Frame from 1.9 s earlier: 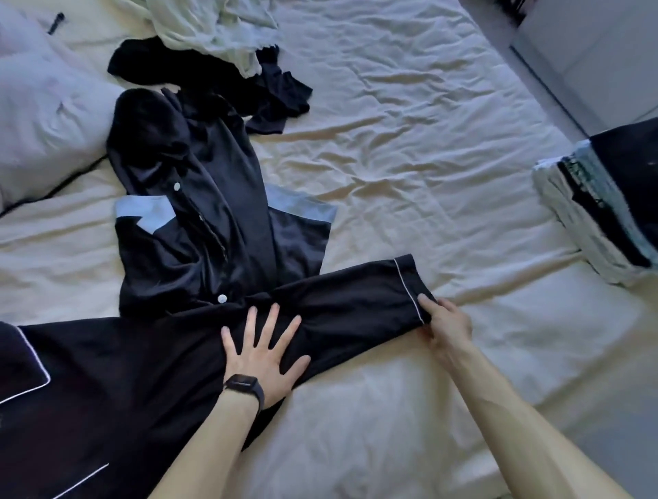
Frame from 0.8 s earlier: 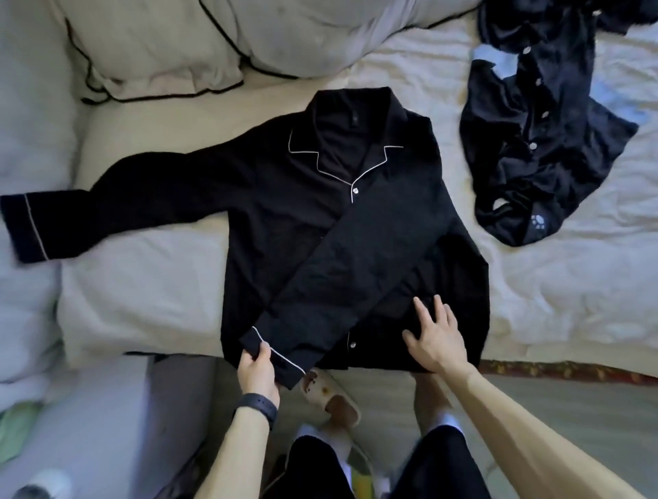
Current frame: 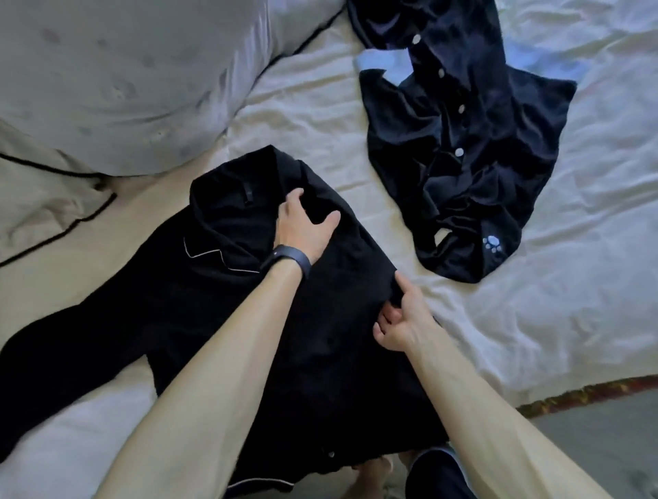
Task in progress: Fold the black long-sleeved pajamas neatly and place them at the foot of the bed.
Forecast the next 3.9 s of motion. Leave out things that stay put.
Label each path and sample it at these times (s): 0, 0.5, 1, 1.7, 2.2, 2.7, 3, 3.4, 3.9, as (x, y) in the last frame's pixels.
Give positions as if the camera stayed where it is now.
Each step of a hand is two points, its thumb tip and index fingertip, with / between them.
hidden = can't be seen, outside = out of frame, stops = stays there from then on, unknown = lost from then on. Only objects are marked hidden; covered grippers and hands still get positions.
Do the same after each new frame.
black long-sleeved pajama shirt with white piping: (298, 329) (305, 299) (318, 299) (285, 309) (282, 323) (166, 361) (131, 377) outside (256, 367)
left hand: (336, 211)/(303, 193) (354, 171)/(343, 178) (354, 175)/(341, 161) (333, 385)/(322, 344) (265, 468)/(259, 422) outside outside outside (194, 399)/(189, 336)
right hand: (389, 270)/(377, 285) (408, 267)/(399, 269) (415, 267)/(412, 282) (332, 260)/(342, 222) (305, 348)/(303, 305) (61, 408)/(64, 374) (27, 406)/(44, 372) outside (332, 427)/(329, 413)

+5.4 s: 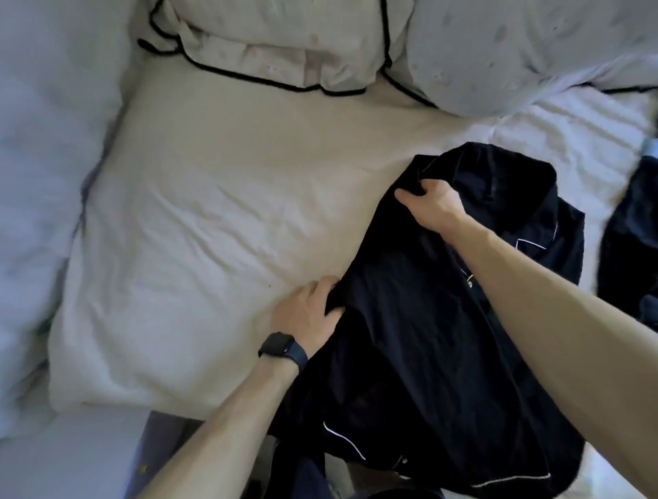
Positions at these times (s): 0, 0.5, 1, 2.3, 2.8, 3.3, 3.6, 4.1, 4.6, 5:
black long-sleeved pajama shirt with white piping: (437, 329) (426, 315) (441, 314) (462, 345) (449, 356) (490, 465) (513, 494) (484, 323) (465, 290) (471, 287)
left hand: (340, 298)/(338, 274) (332, 285)/(331, 257) (340, 279)/(335, 259) (326, 420)/(282, 394) outside/(264, 486) outside outside (360, 247)/(356, 246) (365, 219)/(341, 207) (353, 196)/(337, 192)
right hand: (397, 187)/(417, 185) (385, 161)/(392, 165) (404, 208)/(415, 192) (541, 488)/(563, 488) outside outside outside (624, 359)/(630, 358) (584, 298)/(622, 303) (584, 290)/(610, 295)

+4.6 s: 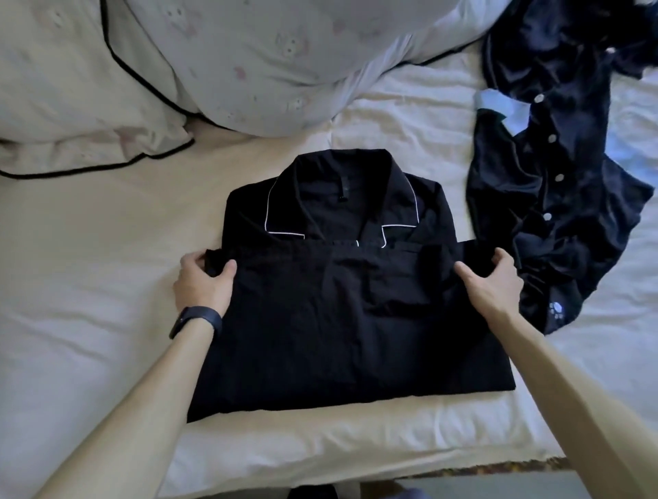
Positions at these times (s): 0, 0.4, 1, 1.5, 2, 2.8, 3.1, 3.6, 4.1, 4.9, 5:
black long-sleeved pajama shirt with white piping: (347, 293) (351, 290) (356, 289) (358, 287) (351, 271) (348, 273) (347, 272) (347, 274) (350, 275) (358, 268) (354, 269)
left hand: (230, 261)/(207, 257) (204, 247)/(192, 247) (214, 253)/(205, 259) (212, 245)/(212, 243) (196, 211)/(188, 210) (285, 244)/(293, 229) (303, 238)/(317, 235) (327, 260)/(326, 256) (323, 262)/(324, 258) (247, 193)/(214, 170) (216, 216)/(176, 212)
right hand: (458, 262)/(497, 252) (461, 252)/(491, 247) (462, 254)/(483, 235) (473, 245)/(473, 250) (458, 194)/(456, 193) (391, 232)/(381, 221) (397, 241)/(390, 240) (400, 235)/(403, 213) (400, 259)/(429, 254) (464, 177)/(466, 184) (451, 204)/(457, 213)

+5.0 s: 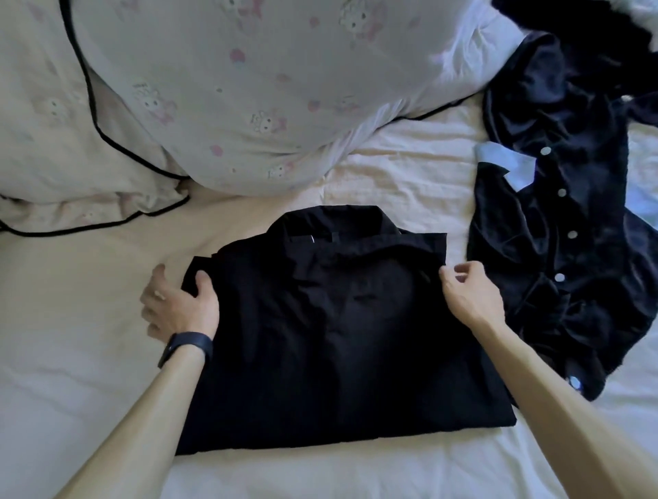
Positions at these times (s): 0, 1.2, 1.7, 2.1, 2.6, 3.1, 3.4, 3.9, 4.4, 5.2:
black long-sleeved pajama shirt with white piping: (339, 334) (334, 324) (330, 309) (334, 311) (334, 310) (330, 306) (328, 305) (330, 315) (327, 327) (329, 487)
left hand: (201, 276)/(163, 271) (193, 250)/(186, 251) (190, 222)/(185, 222) (310, 309)/(293, 272) (330, 264)/(328, 227) (262, 257)/(248, 229) (320, 363)/(315, 323) (220, 403)/(166, 404) (209, 396)/(210, 397) outside
right hand: (445, 266)/(455, 272) (453, 237)/(463, 233) (464, 208)/(467, 206) (366, 304)/(380, 275) (358, 266)/(372, 230) (394, 247)/(415, 222) (340, 355)/(351, 316) (460, 410)/(479, 417) (448, 405)/(452, 398) outside

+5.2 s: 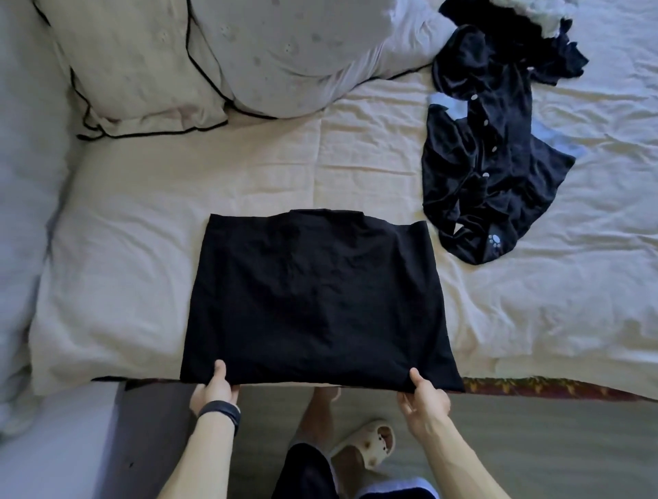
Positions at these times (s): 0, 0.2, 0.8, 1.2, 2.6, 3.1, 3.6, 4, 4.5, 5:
black long-sleeved pajama shirt with white piping: (321, 300) (321, 295) (318, 285) (316, 279) (329, 283) (325, 287) (333, 288) (341, 299) (344, 302) (333, 296)
left hand: (220, 360)/(208, 382) (225, 357)/(204, 384) (334, 260)/(333, 235) (314, 217)/(309, 219) (423, 311)/(416, 283) (433, 348)/(425, 367) (426, 365)/(416, 374) (430, 355)/(417, 349) (347, 347)/(344, 337) (222, 284)/(232, 271)
right hand: (408, 372)/(416, 379) (404, 369)/(408, 382) (358, 253)/(370, 231) (356, 226)/(360, 212) (438, 281)/(438, 256) (467, 297)/(463, 279) (425, 271)/(429, 273) (440, 262)/(436, 262) (426, 268)/(429, 256) (448, 252)/(451, 252)

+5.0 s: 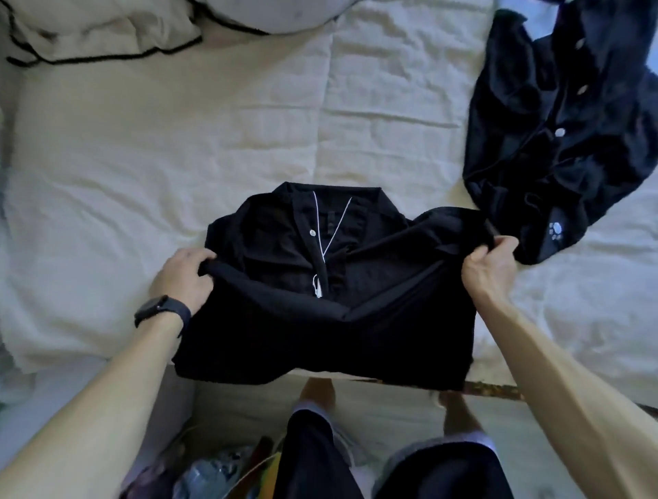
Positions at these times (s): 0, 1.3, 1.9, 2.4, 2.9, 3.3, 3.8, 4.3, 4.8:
black long-sleeved pajama shirt with white piping: (334, 293) (320, 277) (316, 275) (313, 268) (321, 275) (323, 278) (341, 285) (334, 280) (319, 270)
left hand: (200, 274)/(213, 255) (183, 180)/(185, 200) (301, 294)/(298, 254) (348, 295)/(345, 257) (416, 383)/(460, 337) (439, 389)/(451, 365) (436, 399)/(461, 381) (455, 383)/(442, 395) (390, 340)/(384, 325)
right hand: (487, 247)/(490, 245) (469, 187)/(472, 197) (345, 291)/(359, 259) (403, 298)/(413, 266) (504, 313)/(505, 278) (504, 315)/(508, 280) (483, 310)/(484, 329) (459, 282)/(462, 284) (455, 254)/(450, 256)

